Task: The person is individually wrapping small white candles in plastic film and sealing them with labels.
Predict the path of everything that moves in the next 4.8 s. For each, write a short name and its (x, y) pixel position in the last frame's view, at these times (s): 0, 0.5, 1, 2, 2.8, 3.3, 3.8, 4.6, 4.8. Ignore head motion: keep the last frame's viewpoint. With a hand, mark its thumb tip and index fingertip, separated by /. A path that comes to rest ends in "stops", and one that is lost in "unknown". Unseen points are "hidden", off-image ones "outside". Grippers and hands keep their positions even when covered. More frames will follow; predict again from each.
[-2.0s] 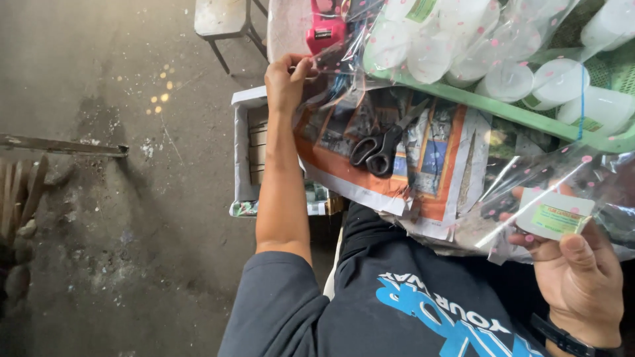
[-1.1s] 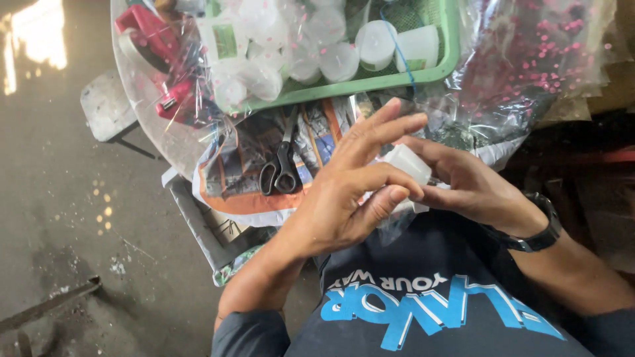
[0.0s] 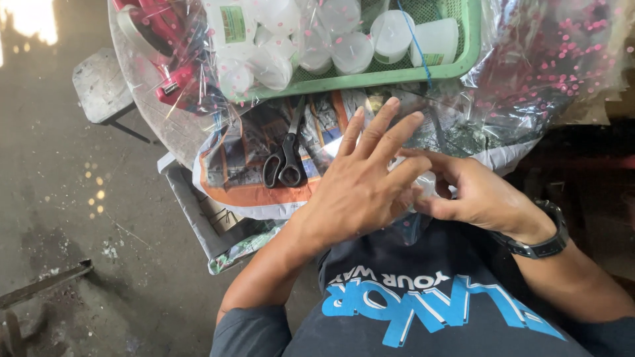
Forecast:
white candle with green label: (421, 186) (452, 169) (446, 173) (424, 176) (443, 158) (444, 168) (439, 171) (452, 160) (455, 162)
clear plastic film with pink dots: (415, 203) (430, 167) (432, 148) (435, 146) (449, 135) (434, 140) (440, 141) (435, 129) (446, 128)
left hand: (421, 190)/(423, 166) (354, 184)/(340, 120) (339, 129)/(336, 133) (419, 96)/(377, 53) (365, 119)/(351, 72) (335, 151)/(347, 78) (402, 162)/(394, 167) (389, 164)/(360, 113) (406, 163)/(403, 162)
right hand: (411, 201)/(396, 151) (482, 198)/(439, 129) (485, 200)/(448, 135) (459, 186)/(411, 147) (434, 168)/(431, 133) (426, 186)/(436, 145) (447, 183)/(426, 147) (425, 176)/(459, 125) (440, 177)/(455, 131)

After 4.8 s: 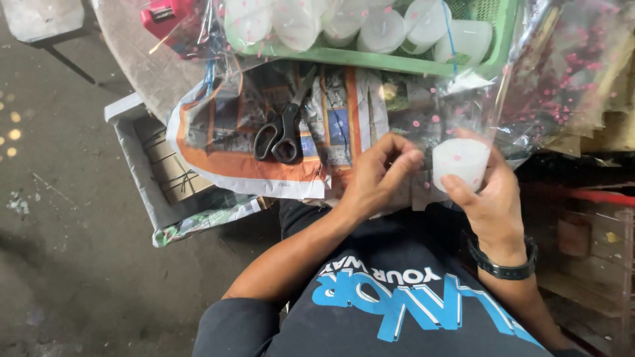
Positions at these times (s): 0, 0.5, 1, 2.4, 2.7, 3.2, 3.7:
white candle with green label: (460, 165) (461, 164) (486, 156) (481, 153) (457, 152) (449, 160) (448, 158)
clear plastic film with pink dots: (459, 129) (477, 124) (503, 118) (494, 116) (467, 117) (458, 116) (436, 121)
left hand: (420, 157)/(415, 155) (436, 170)/(416, 174) (296, 92)/(299, 103) (128, 40)/(135, 43) (194, 92)/(222, 107) (452, 169)/(427, 162) (407, 169)/(381, 164)
right hand: (445, 177)/(465, 134) (478, 172)/(447, 136) (475, 184)/(475, 137) (485, 179)/(463, 135) (469, 168)/(461, 126) (459, 183)/(468, 130) (455, 177)/(486, 134)

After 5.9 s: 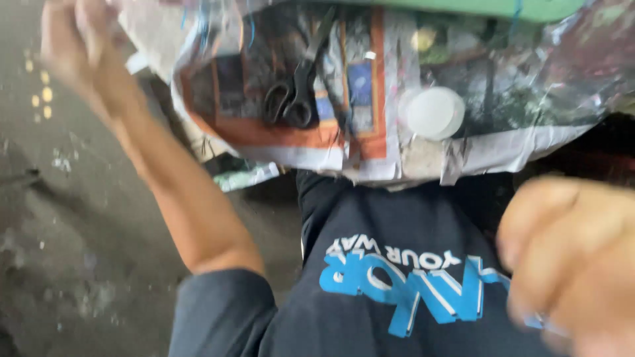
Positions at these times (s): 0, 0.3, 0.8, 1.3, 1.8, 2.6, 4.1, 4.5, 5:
white candle with green label: (433, 113) (433, 113) (415, 108) (416, 109) (419, 108) (417, 117) (437, 104) (440, 100) (433, 107)
clear plastic film with pink dots: (433, 113) (433, 113) (419, 116) (417, 115) (420, 116) (418, 112) (436, 91) (439, 94) (436, 101)

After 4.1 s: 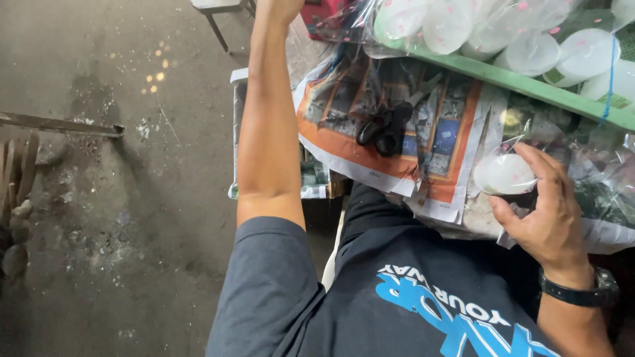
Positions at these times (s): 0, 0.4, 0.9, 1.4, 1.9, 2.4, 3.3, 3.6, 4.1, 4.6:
white candle with green label: (506, 175) (513, 169) (529, 168) (554, 164) (549, 165) (545, 165) (538, 164) (538, 169) (579, 172) outside
clear plastic film with pink dots: (508, 164) (513, 163) (535, 163) (560, 165) (556, 164) (553, 163) (544, 159) (544, 164) (571, 167) outside
left hand: outside (306, 19)/(308, 32) (400, 102)/(404, 117) (533, 188)/(549, 187) (536, 183)/(545, 176) (536, 175)/(541, 166) (540, 140)/(532, 124) (536, 194)/(562, 147) (539, 220)/(550, 127) outside
right hand: (498, 198)/(524, 151) (487, 185)/(544, 143) (514, 185)/(555, 148) (510, 211)/(556, 164) (524, 177)/(568, 146) (521, 176)/(562, 137) (520, 179)/(556, 150) (509, 180)/(542, 143) (570, 196)/(593, 143) outside

